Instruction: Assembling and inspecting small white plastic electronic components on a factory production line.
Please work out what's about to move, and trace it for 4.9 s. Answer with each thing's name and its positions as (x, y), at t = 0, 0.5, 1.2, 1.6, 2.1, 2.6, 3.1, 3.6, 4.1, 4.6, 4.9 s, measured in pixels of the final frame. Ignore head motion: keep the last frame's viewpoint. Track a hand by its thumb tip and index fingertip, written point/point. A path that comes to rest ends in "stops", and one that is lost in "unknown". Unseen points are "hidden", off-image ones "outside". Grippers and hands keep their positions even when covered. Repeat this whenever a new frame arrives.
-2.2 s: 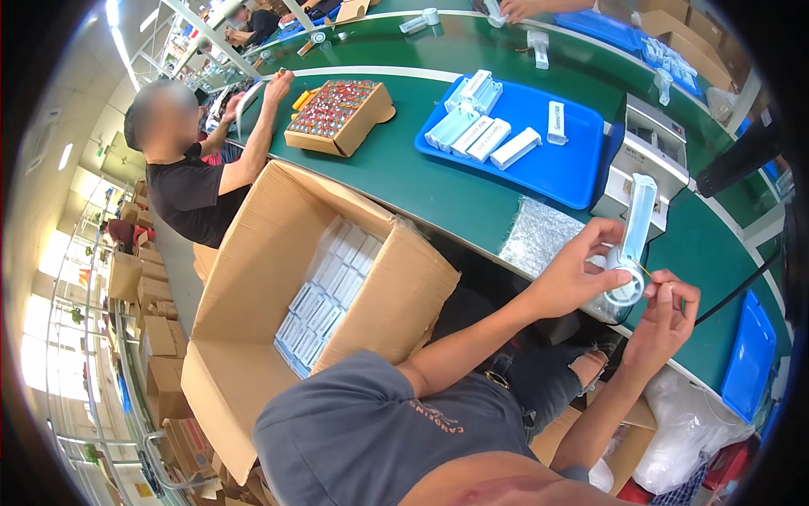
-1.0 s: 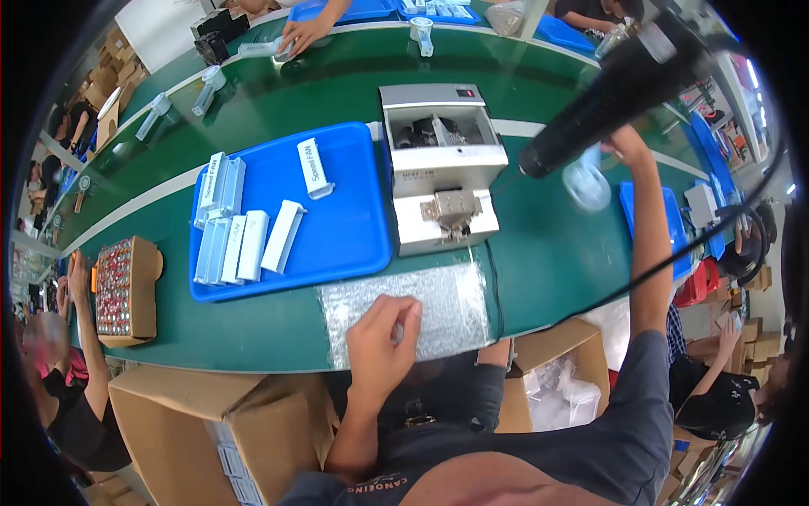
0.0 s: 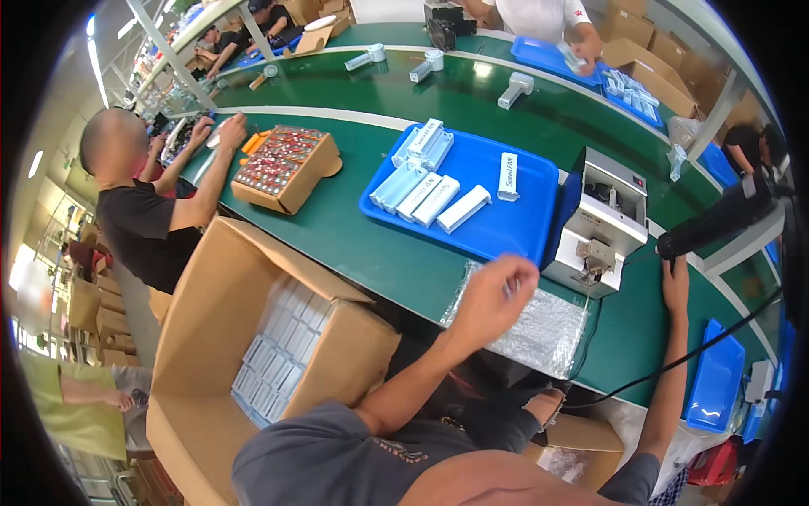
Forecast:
light blue fan handle shell: (508, 176) (504, 162) (545, 154) (551, 159) (543, 145) (542, 136) (545, 224) (516, 259) (526, 269) (568, 295) (587, 309)
round light blue fan head: hidden hidden hidden (738, 436) (738, 436) (722, 398) (627, 468) (560, 394) (547, 364) (577, 347) (581, 359)
left hand: (534, 281)/(533, 275) (513, 177)/(489, 159) (546, 167)/(538, 147) (549, 168)/(539, 151) (536, 156)/(529, 141) (537, 143)/(543, 143) (542, 243)/(559, 231) (524, 268)/(532, 259) (539, 284)/(538, 259) (560, 317)/(564, 279) (567, 332)/(575, 288)
right hand: (666, 256)/(675, 240) (668, 255)/(672, 242) (663, 258)/(669, 244) (665, 263)/(669, 251) (682, 264)/(686, 251) (719, 385)/(727, 403) (640, 479)/(668, 426) (561, 381)/(552, 340) (523, 350)/(535, 321) (546, 337)/(577, 306) (569, 321)/(594, 294)

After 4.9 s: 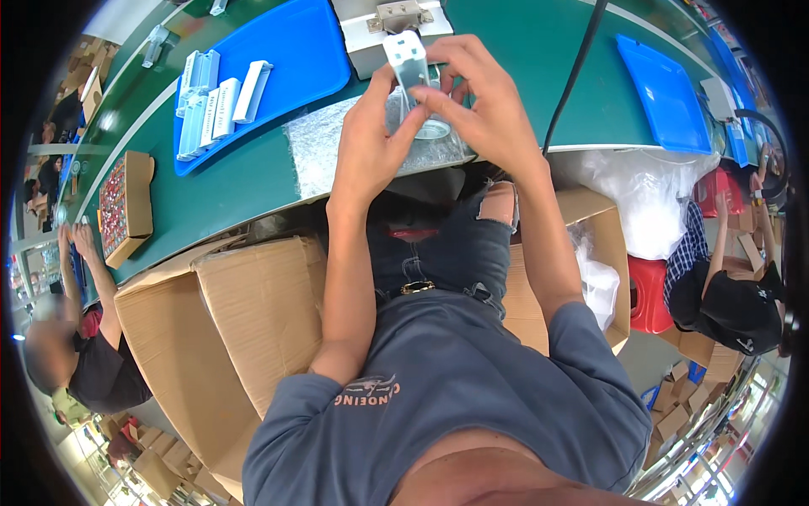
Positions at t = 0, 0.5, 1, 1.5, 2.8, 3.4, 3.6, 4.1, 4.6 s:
light blue fan handle shell: (410, 66) (452, 75) (440, 88) (434, 82) outside outside stops
round light blue fan head: (431, 116) (418, 112) (411, 117) (409, 118) outside outside stops
left hand: (435, 113)/(408, 66) (454, 126)/(428, 75) (458, 124)/(439, 81) (469, 123)/(438, 87) (366, 135)/(365, 129) (359, 134)/(354, 132) (346, 119)/(347, 117) (336, 108)/(337, 105) (315, 109)/(318, 110)
right hand: (420, 98)/(426, 54) (455, 90)/(452, 54) (465, 97)/(464, 64) (473, 94)/(484, 85) outside outside outside (524, 0)/outside outside

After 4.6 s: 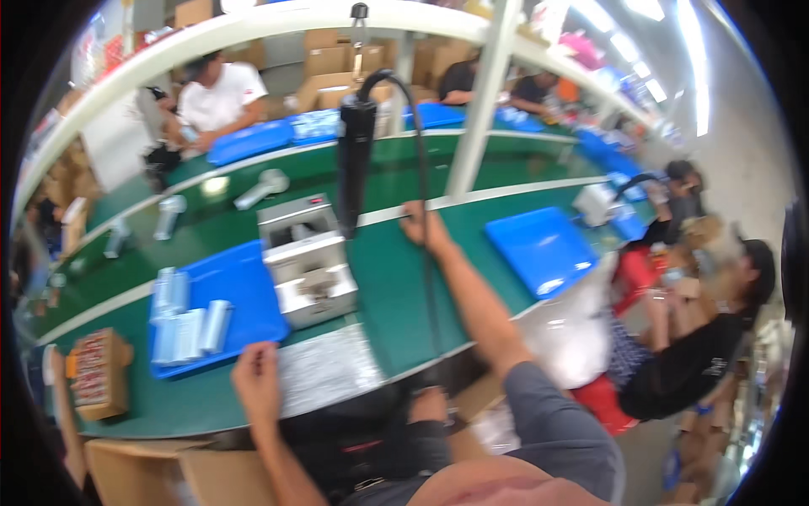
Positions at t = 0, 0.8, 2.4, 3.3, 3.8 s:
light blue fan handle shell: (216, 326) (216, 326) (194, 306) (220, 250) (233, 275)
left hand: (271, 348)/(273, 349) (244, 353)/(247, 364) (185, 304)/(174, 295) (225, 253)/(232, 253) (216, 259)/(224, 251)
right hand: (405, 220)/(405, 210) (425, 210)/(426, 215) (411, 220)/(408, 221) (432, 222)/(427, 225) (429, 221)/(425, 224)

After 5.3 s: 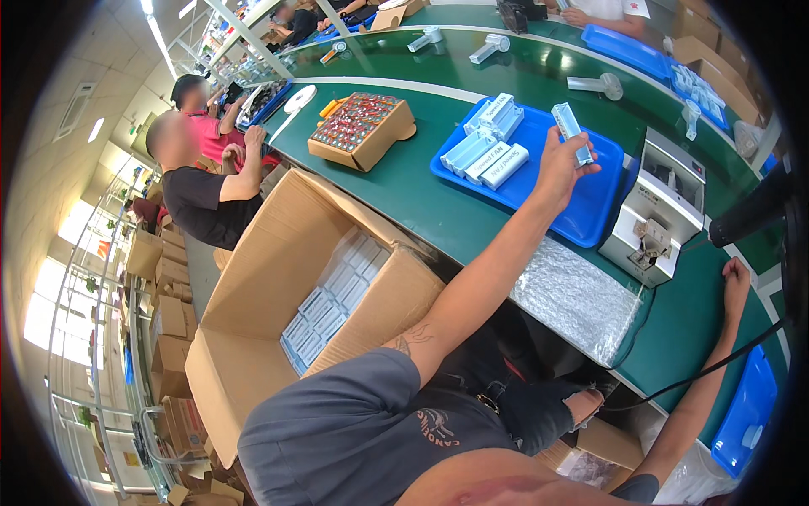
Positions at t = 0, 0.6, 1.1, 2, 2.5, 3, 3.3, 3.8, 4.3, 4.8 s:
light blue fan handle shell: (573, 134) (573, 136) (576, 136) (574, 136) (572, 137) (572, 136) (573, 136) (571, 135) (545, 115) (518, 110)
left hand: (584, 135)/(576, 129) (585, 137)/(576, 129) (587, 137)/(579, 132) (586, 137)/(579, 132) (584, 137)/(576, 132) (583, 136)/(576, 130) (584, 136)/(578, 132) (584, 135)/(577, 132) (540, 111)/(554, 107) (503, 110)/(520, 98)
right hand: (731, 274)/(730, 275) (731, 276)/(730, 275) (731, 275)/(730, 275) (731, 275)/(729, 274) (730, 274)/(729, 276) (730, 276)/(729, 276) (731, 277)/(729, 277) (730, 275)/(729, 276) (750, 264)/(743, 248) (770, 271)/(753, 253)

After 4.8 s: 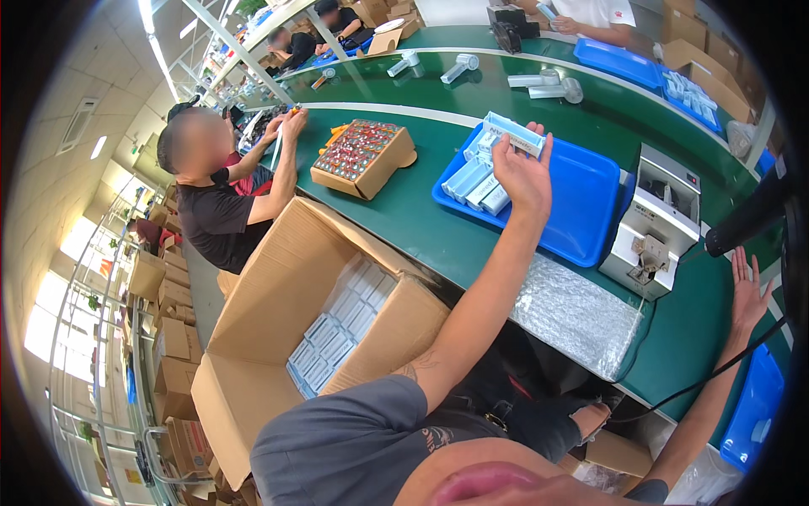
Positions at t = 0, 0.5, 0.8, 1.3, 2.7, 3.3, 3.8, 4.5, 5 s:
light blue fan handle shell: (514, 134) (525, 147) (534, 150) hidden (545, 155) (548, 157) (549, 156) (593, 168) (614, 276)
round light blue fan head: hidden hidden hidden hidden hidden hidden hidden (705, 437) (602, 338)
left hand: (500, 136)/(516, 122) (514, 135)/(538, 145) (527, 138)/(549, 150) unknown
right hand: (769, 268)/(751, 253) (764, 274)/(755, 284) (742, 262)/(734, 270) (722, 259)/(725, 268) unknown

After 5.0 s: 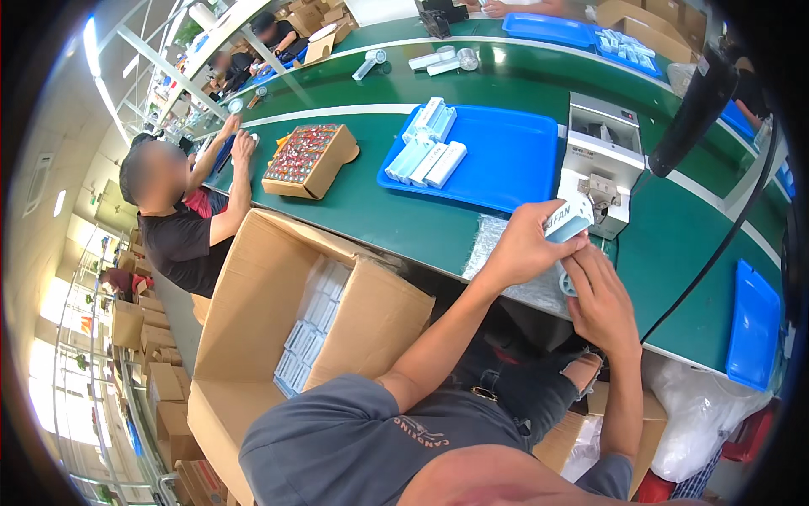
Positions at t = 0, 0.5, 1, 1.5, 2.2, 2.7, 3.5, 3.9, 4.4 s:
light blue fan handle shell: (569, 219) (553, 185) (549, 187) (586, 204) (613, 212) (592, 241) (632, 243) (611, 236) (609, 235)
round light blue fan head: (571, 282) (575, 270) (579, 256) (588, 253) (599, 248) (590, 272) (607, 262) (587, 258) (586, 257)
left hand: (583, 245)/(581, 225) (588, 208)/(579, 197) (554, 171)/(564, 186) (595, 260)/(592, 214) (597, 274)/(598, 219) (584, 283)/(592, 234) (609, 289)/(617, 233) (598, 284)/(601, 225) (597, 283)/(603, 223)
right hand: (579, 300)/(568, 258) (584, 226)/(589, 215) (562, 238)/(567, 233) (587, 232)/(595, 204) (609, 233)/(621, 200) (592, 257)/(602, 217) (623, 258)/(632, 229) (608, 248)/(616, 219) (609, 246)/(616, 219)

